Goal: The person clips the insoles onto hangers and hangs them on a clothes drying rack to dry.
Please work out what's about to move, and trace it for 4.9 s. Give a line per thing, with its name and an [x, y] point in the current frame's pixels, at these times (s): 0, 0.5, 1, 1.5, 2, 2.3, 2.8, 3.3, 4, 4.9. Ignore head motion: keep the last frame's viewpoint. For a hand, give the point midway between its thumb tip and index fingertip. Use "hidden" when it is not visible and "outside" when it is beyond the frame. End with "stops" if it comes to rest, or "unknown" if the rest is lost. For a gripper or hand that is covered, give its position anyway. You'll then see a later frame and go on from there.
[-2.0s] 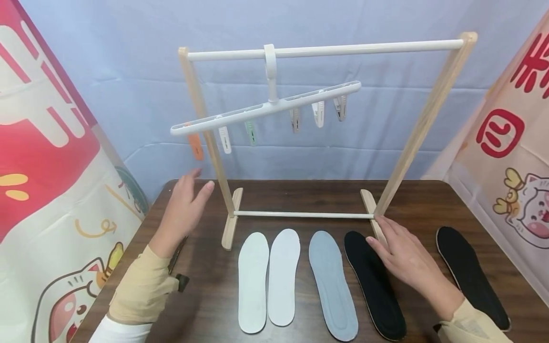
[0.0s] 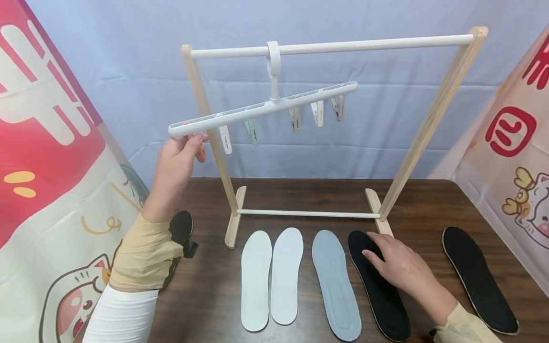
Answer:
black insole: [378, 285] [378, 285] [378, 285] [378, 285] [377, 282] [377, 281] [377, 280] [372, 268] [350, 261] [327, 250]
right hand: [370, 242] [375, 252] [382, 262] [383, 270] [384, 265] [383, 262] [384, 269] [380, 252] [356, 244] [333, 237]

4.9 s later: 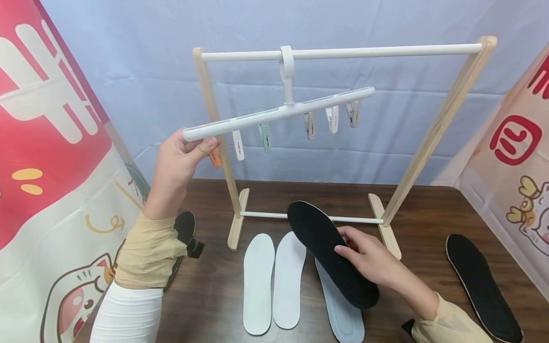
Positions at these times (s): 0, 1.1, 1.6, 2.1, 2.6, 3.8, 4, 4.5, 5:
black insole: [332, 254] [313, 248] [306, 247] [298, 246] [290, 242] [273, 235] [271, 232] [264, 229] [262, 228]
right hand: [338, 242] [321, 238] [314, 237] [306, 236] [299, 232] [284, 228] [282, 226] [276, 221] [274, 221]

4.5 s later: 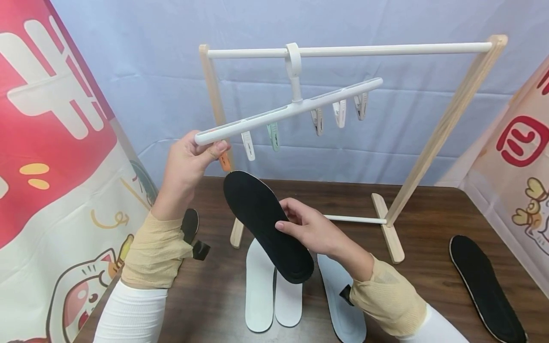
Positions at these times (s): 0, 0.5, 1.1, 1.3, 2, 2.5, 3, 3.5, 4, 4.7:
black insole: [268, 227] [266, 226] [263, 224] [262, 223] [257, 221] [255, 221] [253, 221] [250, 220] [248, 215] [242, 207]
right hand: [280, 220] [278, 219] [275, 216] [274, 215] [270, 215] [268, 214] [267, 215] [265, 217] [267, 218] [279, 221]

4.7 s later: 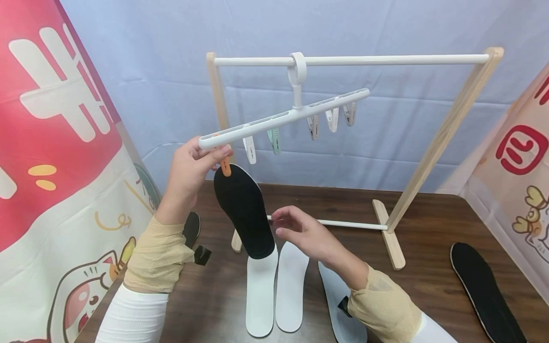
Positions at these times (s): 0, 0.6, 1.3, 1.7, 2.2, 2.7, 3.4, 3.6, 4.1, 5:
black insole: [244, 211] [244, 210] [239, 204] [236, 206] [238, 203] [239, 202] [233, 201] stops
right hand: [281, 225] [294, 229] [311, 234] [322, 239] [335, 241] [346, 243] [362, 244] [366, 244] [374, 248] [398, 253]

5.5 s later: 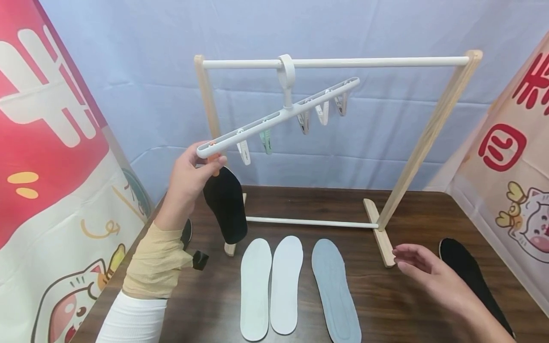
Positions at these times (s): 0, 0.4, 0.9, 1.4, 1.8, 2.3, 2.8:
left hand: [229, 154] [227, 154] [215, 160] [224, 174] [239, 175] [252, 163] [252, 153]
right hand: [402, 255] [417, 260] [431, 265] [445, 265] [453, 268] [462, 271] [471, 277]

